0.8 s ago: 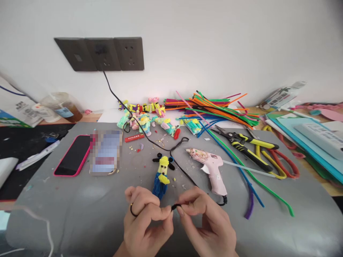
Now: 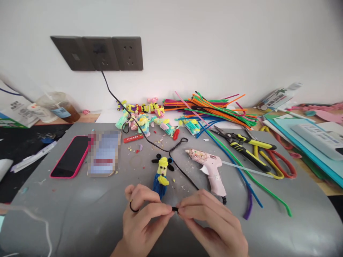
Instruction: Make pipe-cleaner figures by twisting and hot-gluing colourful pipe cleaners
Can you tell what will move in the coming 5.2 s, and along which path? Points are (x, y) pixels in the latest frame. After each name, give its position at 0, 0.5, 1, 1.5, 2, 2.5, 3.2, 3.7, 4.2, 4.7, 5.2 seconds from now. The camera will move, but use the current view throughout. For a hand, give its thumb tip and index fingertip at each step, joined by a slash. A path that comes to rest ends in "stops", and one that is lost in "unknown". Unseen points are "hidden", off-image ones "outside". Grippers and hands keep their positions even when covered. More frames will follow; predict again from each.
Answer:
short black pipe-cleaner piece: (175, 209) (166, 207) (165, 204) (166, 205) (164, 203) (165, 203) (166, 205) (157, 211) (157, 166) (164, 170) (164, 170)
pink hot glue gun: (211, 164) (210, 164) (222, 171) (196, 174) (197, 176) (199, 179) (222, 173) (221, 166) (220, 169) stops
left hand: (167, 204)/(170, 211) (157, 201)/(160, 206) (156, 199)/(161, 203) (157, 200)/(161, 204) (156, 197)/(161, 203) (156, 199)/(162, 202) (156, 199)/(161, 203) (146, 205)/(151, 210) (150, 165)/(152, 168) (155, 167)/(157, 171) (155, 170)/(159, 172)
right hand: (184, 213)/(180, 222) (206, 176)/(216, 180) (215, 184)/(224, 207) (188, 180)/(196, 196) (188, 184)/(198, 200) (189, 186)/(203, 205) (214, 179)/(220, 206) (216, 169)/(215, 182) (231, 192)/(233, 190) (172, 173)/(171, 177) (174, 171)/(173, 178)

